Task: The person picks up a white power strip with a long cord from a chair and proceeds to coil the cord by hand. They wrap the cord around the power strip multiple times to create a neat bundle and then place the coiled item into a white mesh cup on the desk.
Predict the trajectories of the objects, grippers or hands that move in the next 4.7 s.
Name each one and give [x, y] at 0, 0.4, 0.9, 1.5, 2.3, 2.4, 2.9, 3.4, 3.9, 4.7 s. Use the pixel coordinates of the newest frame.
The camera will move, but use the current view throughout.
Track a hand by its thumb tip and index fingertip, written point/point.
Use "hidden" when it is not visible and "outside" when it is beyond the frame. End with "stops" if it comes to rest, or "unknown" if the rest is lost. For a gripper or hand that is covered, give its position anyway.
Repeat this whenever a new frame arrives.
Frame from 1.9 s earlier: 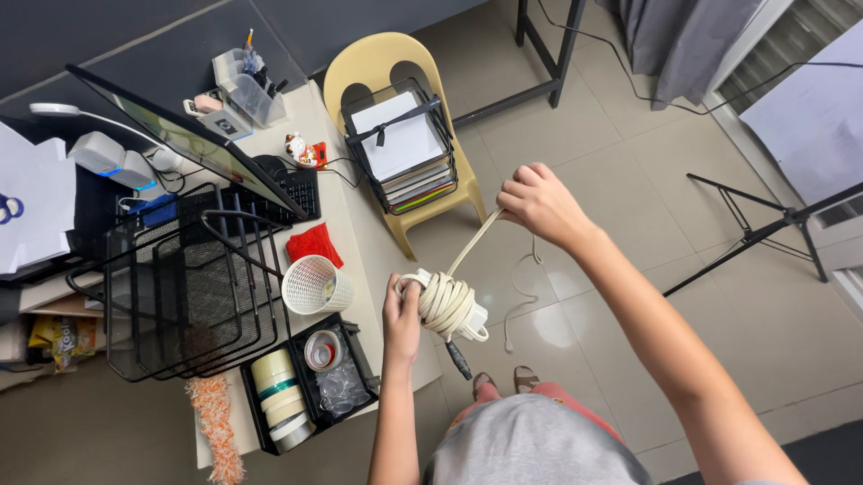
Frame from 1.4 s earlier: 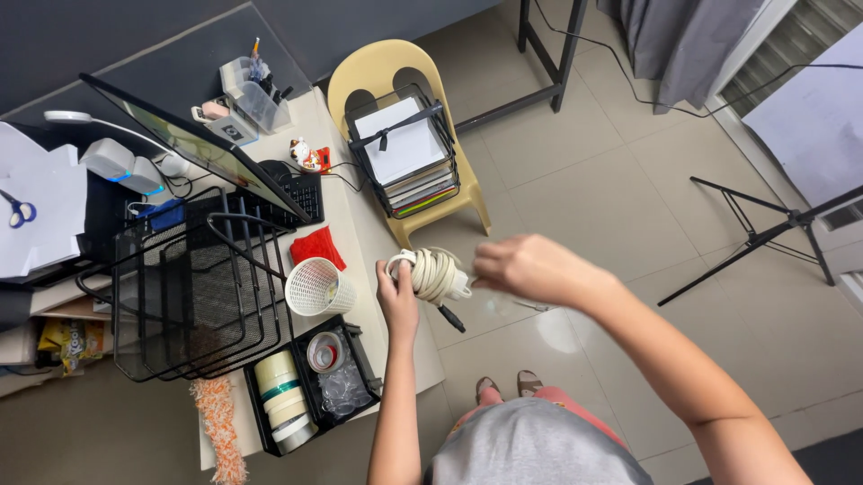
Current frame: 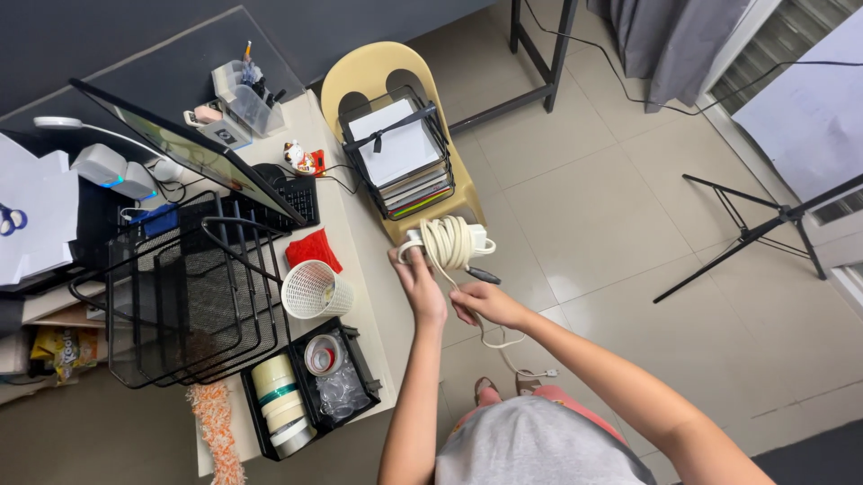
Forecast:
white power strip with long cord: [448, 242] [415, 236] [457, 258] [442, 297] [433, 276] [431, 266] [438, 240] [438, 224] [445, 224] [429, 298]
left hand: [411, 251]/[409, 240] [387, 242]/[383, 235] [416, 253]/[423, 240] [402, 272]/[419, 260] [403, 263]/[404, 264] [403, 259]/[403, 260] [406, 243]/[406, 240] [401, 232]/[406, 226] [403, 225]/[417, 210] [393, 269]/[410, 261]
right hand: [452, 292]/[462, 313] [485, 300]/[499, 328] [462, 252]/[457, 253] [483, 218]/[496, 206] [478, 231]/[486, 231] [471, 262]/[486, 253] [483, 235]/[499, 237] [456, 275]/[458, 268] [457, 285]/[462, 298] [486, 236]/[483, 233]

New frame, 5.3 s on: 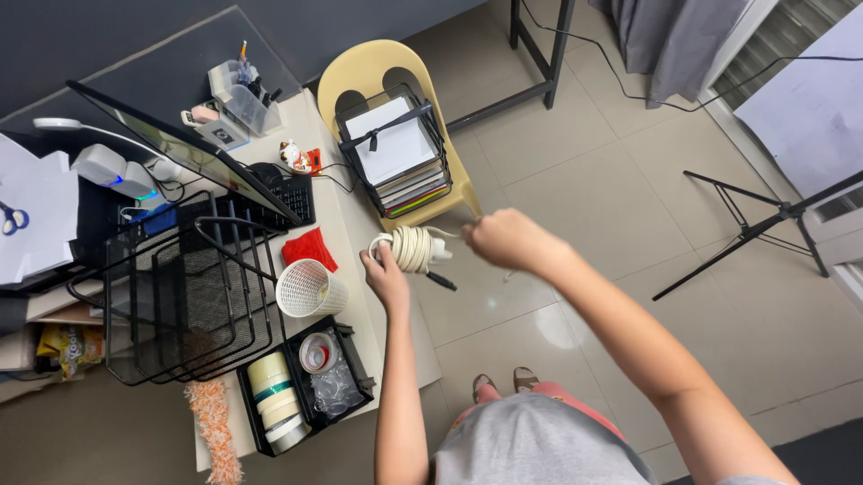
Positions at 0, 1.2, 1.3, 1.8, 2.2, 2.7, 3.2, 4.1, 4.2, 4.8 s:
white power strip with long cord: [411, 249] [439, 293] [443, 293] [450, 238] [447, 230] [468, 282] [446, 281] [474, 279] [478, 291] [445, 257]
left hand: [383, 242]/[380, 249] [412, 266]/[411, 271] [419, 269]/[413, 273] [425, 238]/[419, 242] [411, 240]/[418, 232] [429, 267]/[438, 262] [423, 269]/[416, 277] [436, 264]/[445, 257] [443, 270]/[448, 269] [420, 247]/[412, 250]
right hand: [474, 238]/[482, 239] [489, 239]/[506, 233] [499, 228]/[503, 222] [474, 272]/[466, 251] [452, 284]/[452, 299] [474, 273]/[470, 268] [500, 204]/[509, 199] [477, 280]/[471, 272] [479, 272]/[483, 263] [487, 280]/[489, 275]

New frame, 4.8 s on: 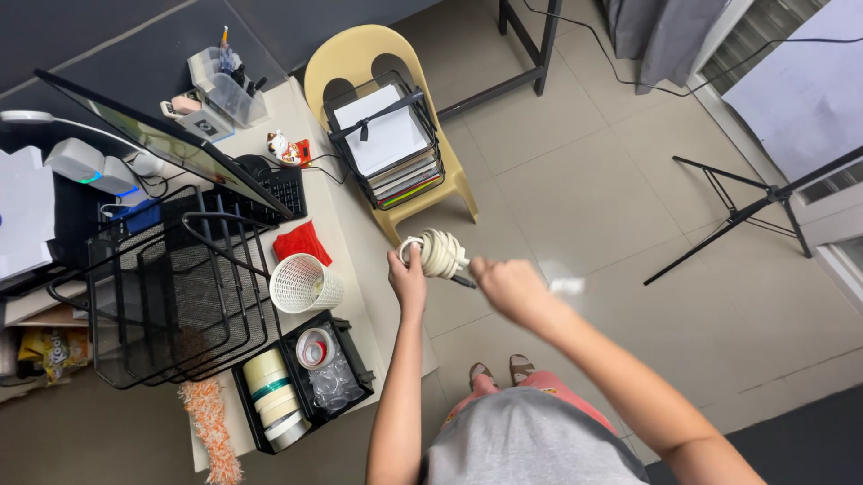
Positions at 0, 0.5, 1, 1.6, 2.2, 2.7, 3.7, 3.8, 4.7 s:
white power strip with long cord: [440, 253] [464, 249] [478, 287] [478, 315] [487, 349] [495, 366] stops
left hand: [414, 243]/[406, 246] [425, 240]/[436, 235] [460, 268]/[448, 273] [459, 275]/[458, 275] [466, 304]/[470, 311] [459, 317]/[474, 312] [462, 325]/[472, 330] stops
right hand: [483, 276]/[485, 271] [451, 300]/[447, 310] [489, 228]/[487, 221] [484, 279]/[473, 268] [495, 300]/[463, 285] [479, 339]/[470, 311] [485, 331]/[479, 319] [488, 331]/[479, 317] [489, 319]/[481, 312]

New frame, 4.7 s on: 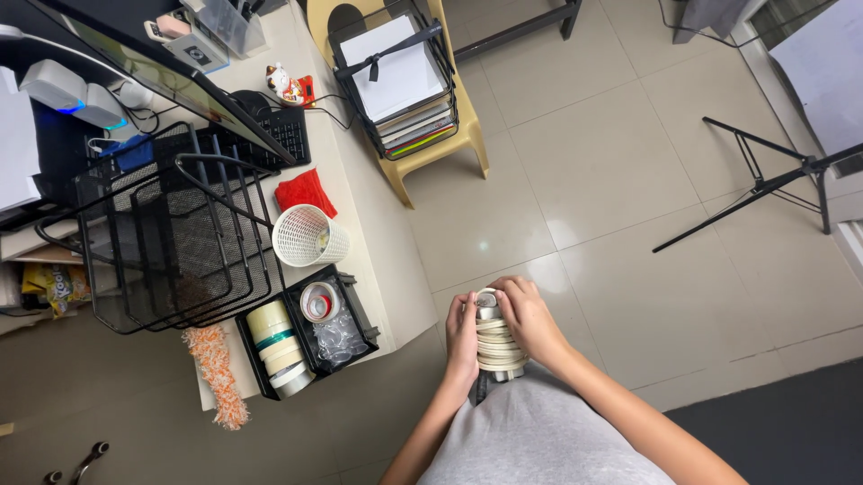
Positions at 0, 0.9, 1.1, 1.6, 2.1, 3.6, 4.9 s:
white power strip with long cord: [498, 341] [502, 339] [505, 339] [505, 337] [508, 334] [482, 289] [540, 357]
left hand: [470, 296]/[479, 306] [473, 298]/[490, 302] [471, 298]/[492, 302] [471, 296]/[494, 301] [488, 301]/[498, 297] [445, 266]/[469, 261] [511, 338]/[523, 325]
right hand: [499, 293]/[492, 286] [505, 287]/[500, 279] [501, 287]/[501, 286] [507, 281]/[497, 252] [509, 282]/[501, 274] [491, 281]/[485, 251] [558, 315]/[537, 307]

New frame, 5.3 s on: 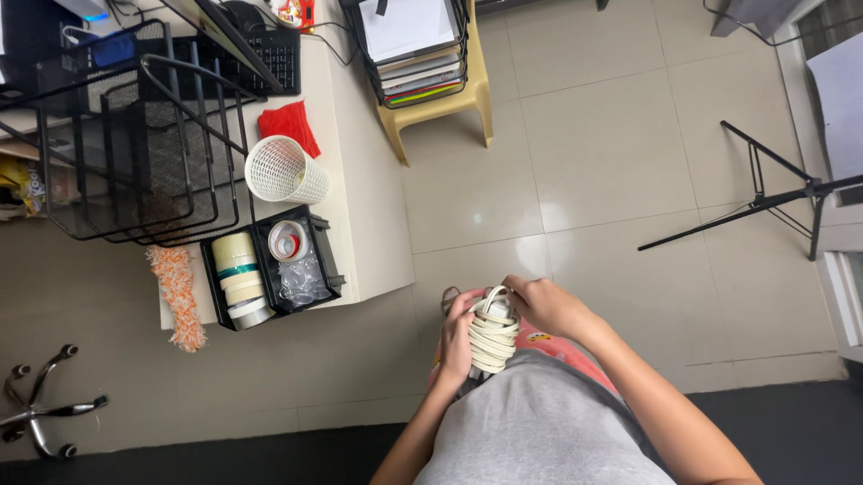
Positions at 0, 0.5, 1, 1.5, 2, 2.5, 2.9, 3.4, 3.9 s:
white power strip with long cord: [492, 334] [490, 326] [486, 328] [483, 326] [481, 326] [480, 316] [448, 284] [417, 292] [296, 341]
left hand: [469, 314]/[483, 295] [470, 315]/[487, 284] [459, 312]/[479, 296] [455, 309]/[471, 295] [452, 302]/[471, 293] [443, 287]/[478, 279] [418, 274]/[435, 267] [404, 311]/[372, 287] [304, 356]/[272, 332]
right hand: [511, 293]/[510, 287] [500, 287]/[488, 282] [520, 291]/[494, 287] [514, 293]/[508, 287] [519, 302]/[512, 292] [509, 292]/[502, 267] [448, 314]/[457, 254] [421, 299]/[409, 273] [299, 354]/[294, 307]

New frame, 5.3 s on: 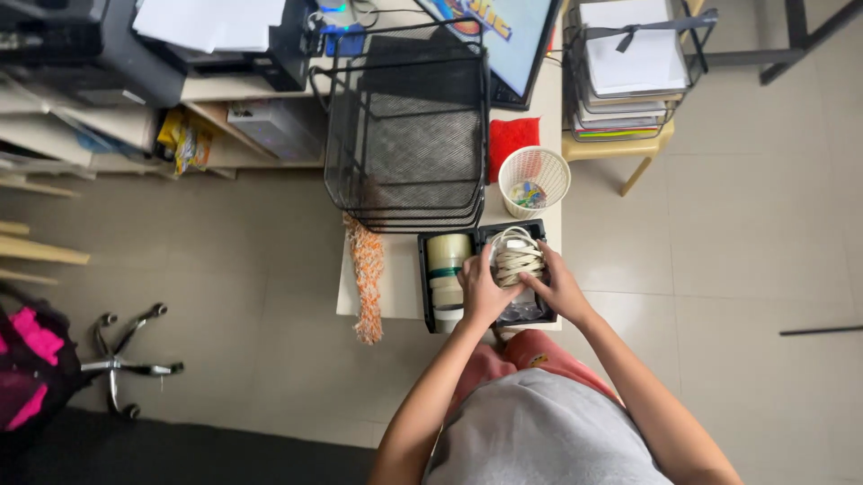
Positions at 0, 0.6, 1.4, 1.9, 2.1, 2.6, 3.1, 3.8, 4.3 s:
white power strip with long cord: [516, 259] [527, 202] [510, 207] [515, 201] [522, 199] [533, 187] stops
left hand: [525, 285]/[489, 245] [517, 199]/[516, 209] [497, 193]/[501, 219] [513, 225]/[484, 194] [520, 222]/[495, 192] [536, 221]/[514, 194] [491, 269]/[473, 252] [397, 348]/[376, 324] [397, 325]/[390, 307]
right hand: [521, 278]/[541, 240] [530, 240]/[539, 181] [499, 182]/[512, 189] [525, 198]/[514, 197] [531, 214]/[517, 208] [538, 211]/[528, 204] [497, 267]/[480, 261] [396, 351]/[380, 332] [395, 331]/[395, 310]

